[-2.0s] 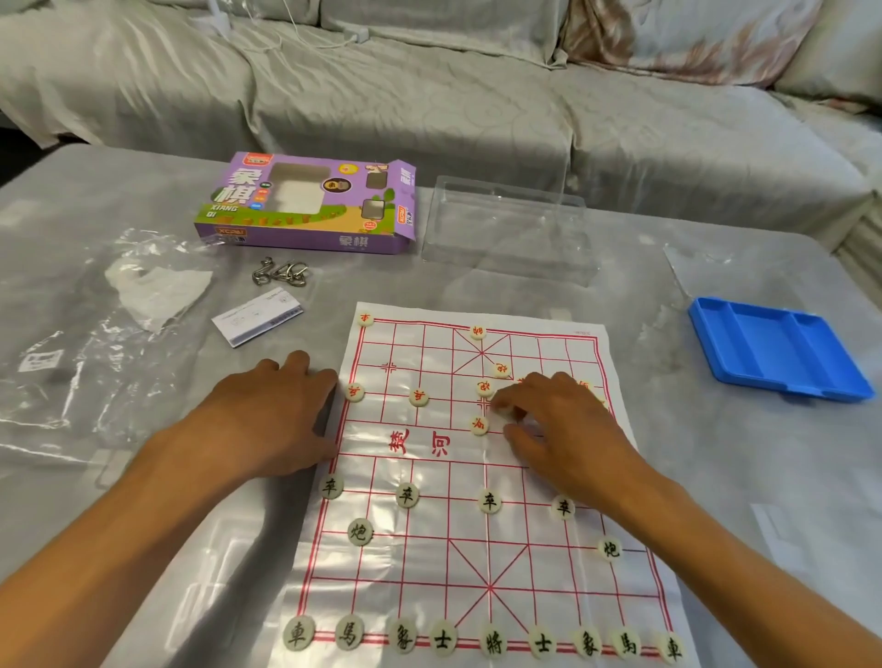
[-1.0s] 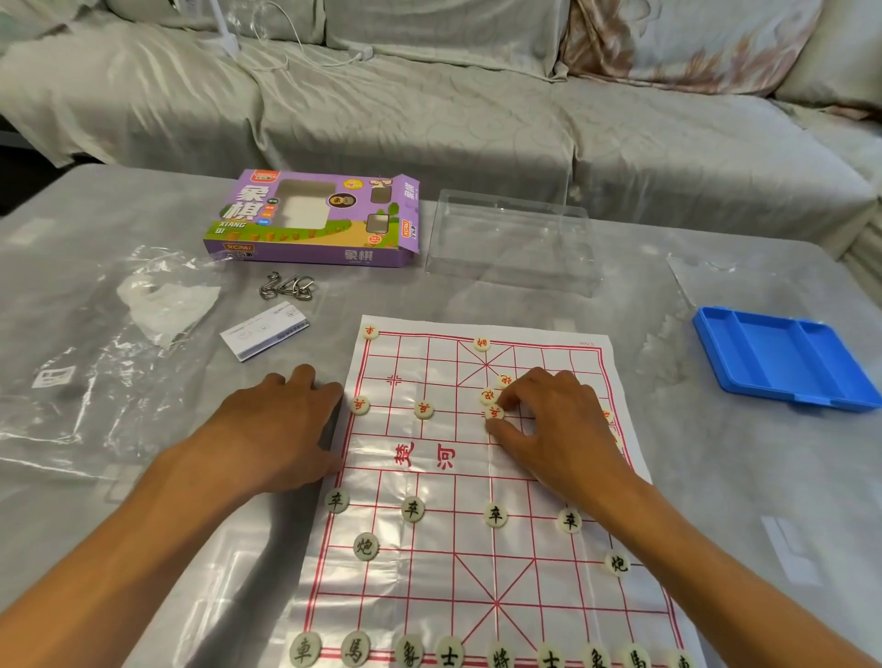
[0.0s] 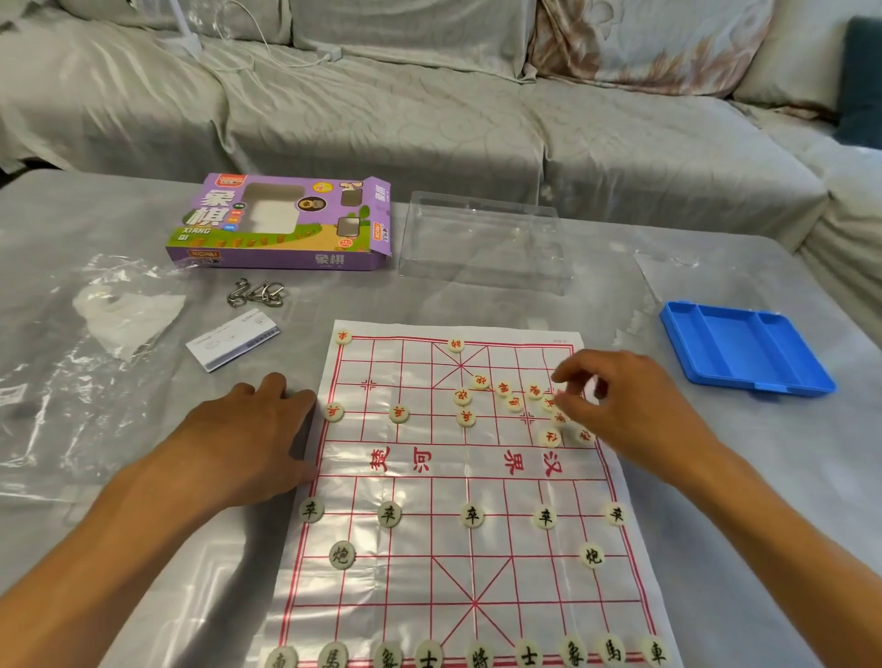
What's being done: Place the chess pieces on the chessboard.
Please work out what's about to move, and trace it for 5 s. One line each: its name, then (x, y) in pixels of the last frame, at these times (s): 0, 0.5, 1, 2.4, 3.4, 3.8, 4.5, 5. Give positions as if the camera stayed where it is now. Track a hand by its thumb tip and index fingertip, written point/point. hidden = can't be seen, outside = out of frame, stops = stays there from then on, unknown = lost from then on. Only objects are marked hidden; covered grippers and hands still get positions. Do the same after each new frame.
red advisor chess piece: (550, 437) (552, 436) (548, 405) (489, 345) stops
red advisor chess piece: (584, 437) (584, 437) (584, 437) (584, 437) (582, 429) (435, 329) (435, 342) (435, 342)
right hand: (546, 395)/(545, 374) (545, 440)/(533, 416) (536, 412)/(531, 389) (514, 341)/(511, 317) (563, 435)/(565, 413) (423, 325)/(430, 310) (499, 341)/(499, 331) (569, 412)/(564, 388)

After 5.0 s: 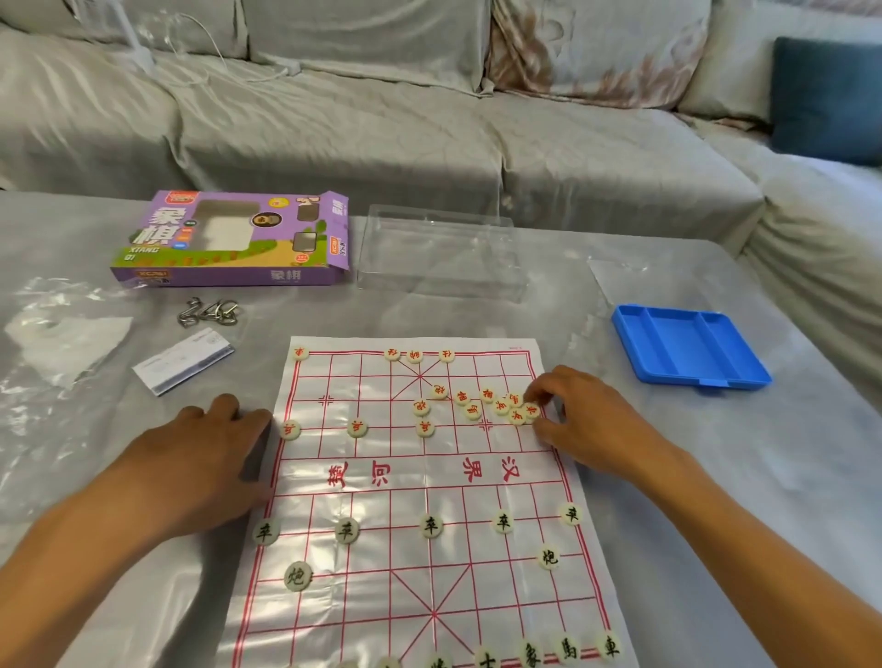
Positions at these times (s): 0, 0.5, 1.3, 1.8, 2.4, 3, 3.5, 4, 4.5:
red soldier chess piece: (517, 416) (514, 407) (488, 426) stops
red soldier chess piece: (500, 406) (500, 406) (500, 406) (500, 406) (500, 406) (500, 406) (501, 398) (508, 424) (547, 415)
right hand: (525, 417)/(520, 393) (502, 412)/(505, 389) (470, 423)/(489, 405) (467, 427)/(484, 402) (482, 425)/(484, 393) (515, 407)/(520, 389) (493, 403)/(490, 376) (493, 431)/(490, 397) (532, 423)/(530, 395)

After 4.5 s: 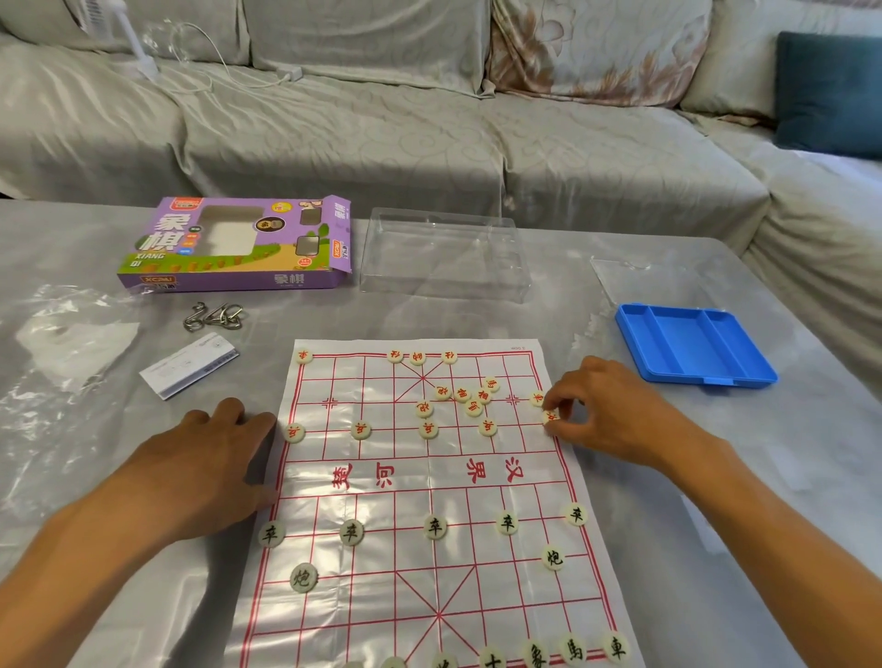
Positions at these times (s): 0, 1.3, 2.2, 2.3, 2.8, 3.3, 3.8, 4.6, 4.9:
red chariot chess piece: (539, 399) (541, 398) (531, 353) (532, 353) hidden hidden hidden hidden (527, 354)
red horse chess piece: (491, 384) (491, 384) (491, 384) (491, 384) (491, 384) (487, 378) (491, 344) (500, 354) (500, 355)
right hand: (535, 424)/(533, 396) (538, 404)/(523, 384) (523, 356)/(528, 346) (524, 356)/(528, 344) (488, 381)/(473, 362) (487, 379)/(485, 362) (488, 349)/(492, 337) (499, 363)/(495, 347) (470, 409)/(474, 396)

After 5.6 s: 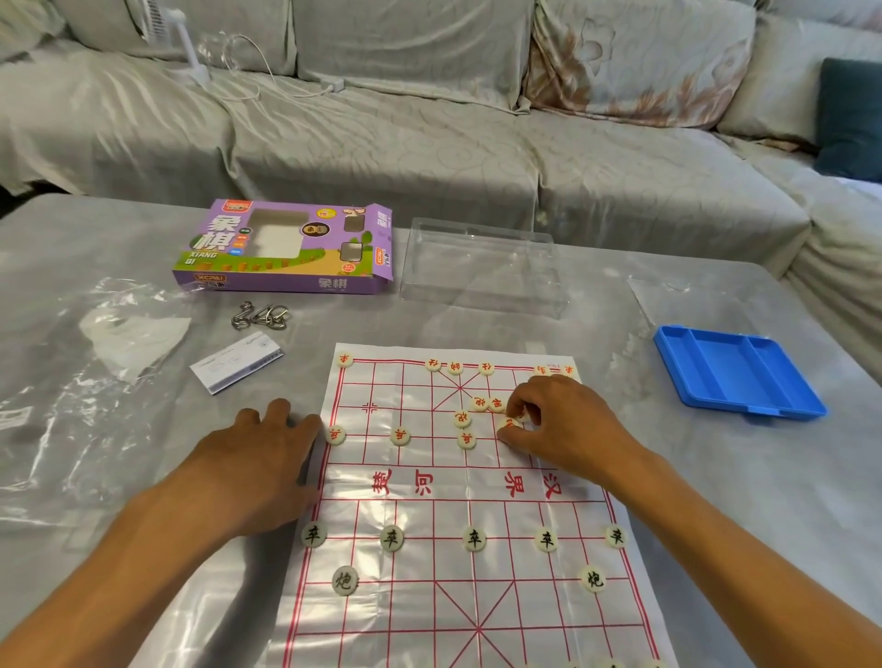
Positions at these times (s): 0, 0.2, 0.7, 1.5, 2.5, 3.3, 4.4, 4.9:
red horse chess piece: (510, 423) (511, 420) (383, 356) (375, 360) stops
red elephant chess piece: (523, 412) (523, 412) (523, 412) (523, 412) (523, 412) (523, 412) (534, 419) (540, 420)
red elephant chess piece: (496, 405) (496, 405) (496, 405) (496, 405) (503, 400) hidden (510, 370) (510, 370)
right hand: (493, 423)/(502, 407) (492, 420)/(502, 408) (372, 361)/(372, 344) (484, 338)/(484, 333) (492, 404)/(498, 385) (480, 366)/(489, 346) (538, 413)/(519, 392) (528, 423)/(525, 401)

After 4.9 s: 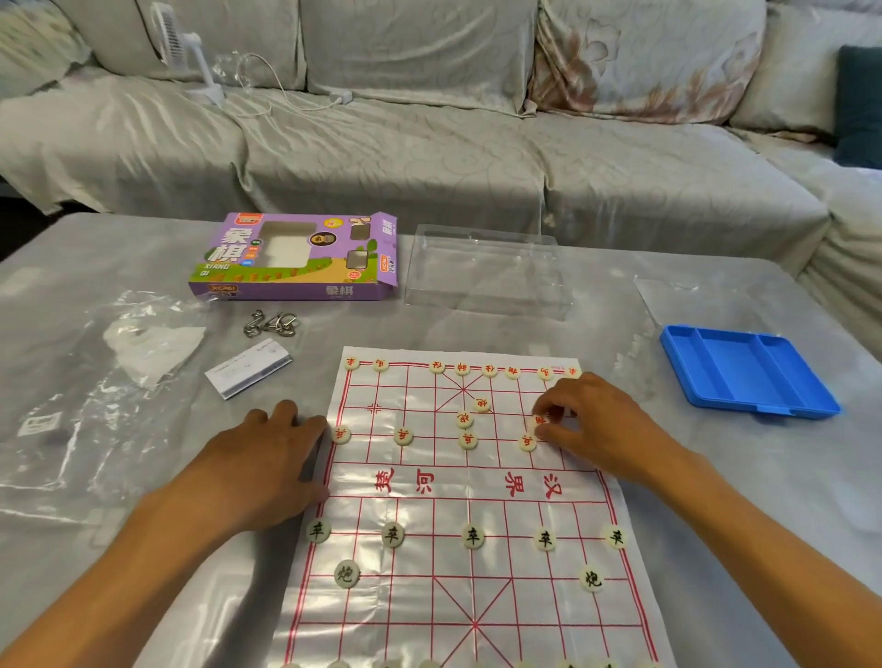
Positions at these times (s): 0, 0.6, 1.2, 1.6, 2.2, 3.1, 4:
red elephant chess piece: (540, 420) (410, 360) stops
red cannon chess piece: (482, 405) (482, 405) (482, 405) (482, 405) (482, 405) (481, 404) (551, 411)
right hand: (529, 424)/(527, 403) (398, 356)/(406, 341) (404, 357)/(411, 334) (556, 412)/(554, 402) (516, 440)/(515, 407) (473, 400)/(473, 382) (546, 414)/(540, 394)

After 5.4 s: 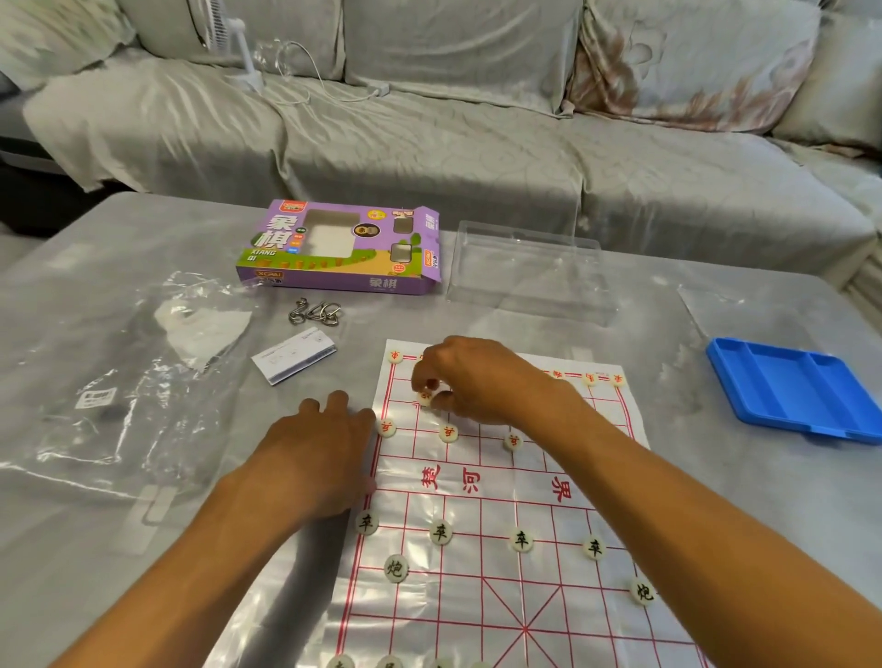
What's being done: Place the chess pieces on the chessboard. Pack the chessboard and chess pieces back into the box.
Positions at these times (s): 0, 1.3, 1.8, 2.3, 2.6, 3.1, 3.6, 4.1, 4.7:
small white paper card: (294, 355) (315, 354) (316, 360) (298, 394) (301, 399) (645, 376) outside (862, 476) (870, 492)
blue plastic case with clear lid: (797, 390) (797, 390) (797, 390) (797, 390) (797, 390) (797, 390) (797, 390) (826, 500) outside
left hand: (387, 467)/(382, 400) (312, 359)/(295, 352) (323, 368)/(299, 360) (321, 380)/(282, 362) (317, 381)/(281, 360) (601, 346)/(600, 338) (814, 443)/(790, 404) (805, 537)/(774, 534) (568, 405)/(567, 401)
right hand: (429, 399)/(411, 381) (564, 451)/(546, 419) (567, 457)/(550, 427) (565, 459)/(550, 433) (569, 459)/(553, 431) (674, 402)/(666, 362) outside (860, 492)/(851, 487) (691, 454)/(714, 473)

